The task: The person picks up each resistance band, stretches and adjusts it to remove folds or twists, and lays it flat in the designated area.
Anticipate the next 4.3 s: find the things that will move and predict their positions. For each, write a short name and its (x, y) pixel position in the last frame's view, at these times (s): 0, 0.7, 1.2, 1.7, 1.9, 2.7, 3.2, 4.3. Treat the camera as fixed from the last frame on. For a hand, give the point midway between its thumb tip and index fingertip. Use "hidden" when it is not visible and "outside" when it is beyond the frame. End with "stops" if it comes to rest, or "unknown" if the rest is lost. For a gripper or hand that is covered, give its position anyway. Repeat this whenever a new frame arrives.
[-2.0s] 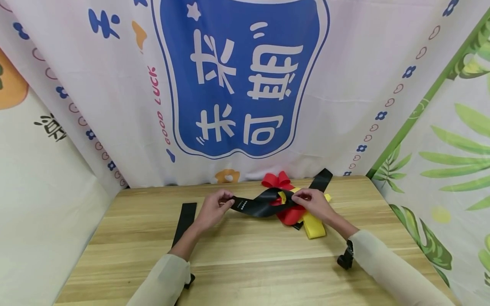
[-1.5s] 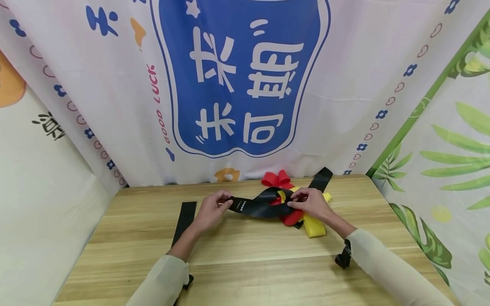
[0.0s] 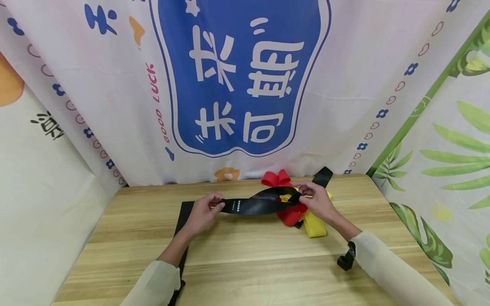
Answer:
left hand: (218, 203) (216, 203) (214, 203) (213, 203) (213, 203) (209, 203) (208, 203) (209, 207)

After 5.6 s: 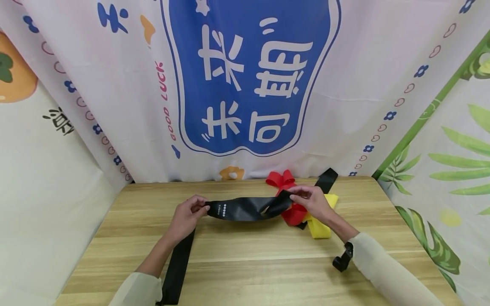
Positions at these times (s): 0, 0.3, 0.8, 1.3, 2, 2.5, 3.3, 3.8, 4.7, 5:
black resistance band with white print: (250, 209) (250, 208) (249, 208) (249, 206) (242, 212) (238, 212) (229, 215) (222, 220) (212, 230) (209, 235)
left hand: (203, 206) (202, 207) (200, 213) (199, 215) (195, 221) (194, 229) (190, 242) (190, 255) (187, 271) (185, 277)
right hand: (282, 194) (285, 194) (287, 191) (288, 189) (277, 189) (269, 186) (253, 182) (240, 182) (222, 189) (218, 193)

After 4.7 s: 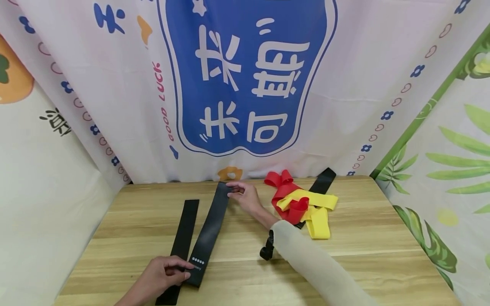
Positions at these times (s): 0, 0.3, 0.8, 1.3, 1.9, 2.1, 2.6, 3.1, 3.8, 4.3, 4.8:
black resistance band with white print: (210, 230) (207, 235) (205, 241) (202, 243) stops
left hand: (185, 272) (184, 278) (184, 284) (182, 289) (182, 292) (182, 291) (183, 291) (183, 285) (196, 256) (206, 240) (217, 226)
right hand: (221, 190) (216, 194) (208, 198) (205, 200) (204, 203) (204, 203) (204, 203) (206, 202) (215, 202) (233, 201) (252, 200)

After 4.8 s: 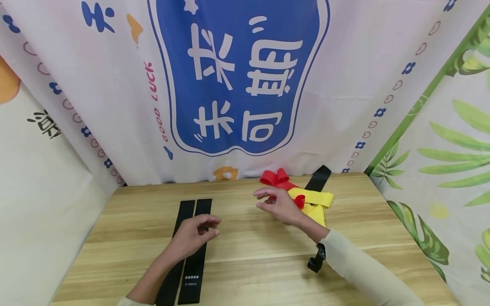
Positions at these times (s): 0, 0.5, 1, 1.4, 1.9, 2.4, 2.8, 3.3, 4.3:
left hand: (214, 226) (226, 217) (241, 210) (248, 206) (257, 203) (269, 201) (274, 203) (272, 201) (258, 196)
right hand: (248, 199) (268, 198) (285, 195) (299, 191) (310, 193) (315, 198) (316, 199) (316, 200) (321, 190)

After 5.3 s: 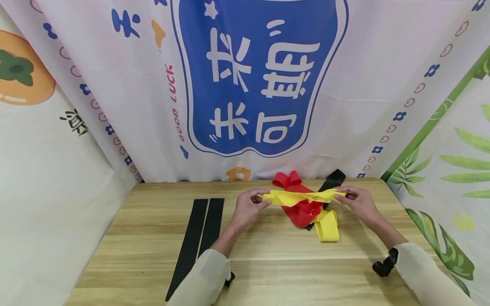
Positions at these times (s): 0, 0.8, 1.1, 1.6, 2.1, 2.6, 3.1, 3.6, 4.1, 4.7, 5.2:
yellow resistance band: (303, 197) (293, 203) (291, 210) (286, 221) (280, 231) (275, 235) (274, 233) (274, 234) (272, 237) (270, 237) (268, 235)
left hand: (264, 197) (252, 198) (248, 202) (241, 213) (236, 220) (232, 222) (228, 225) (231, 227) (234, 228) (229, 226) (224, 214)
right hand: (327, 194) (319, 199) (317, 206) (313, 220) (307, 231) (304, 234) (301, 233) (298, 230) (297, 234) (301, 233) (301, 238)

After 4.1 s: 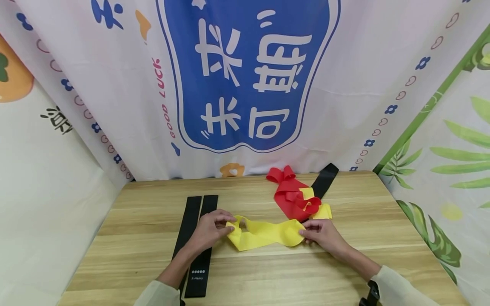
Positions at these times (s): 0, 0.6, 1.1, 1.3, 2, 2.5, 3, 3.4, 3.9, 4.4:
left hand: (228, 225) (223, 224) (217, 211) (216, 212) (222, 219) (224, 218) (224, 219) (223, 218) (221, 221) (218, 222)

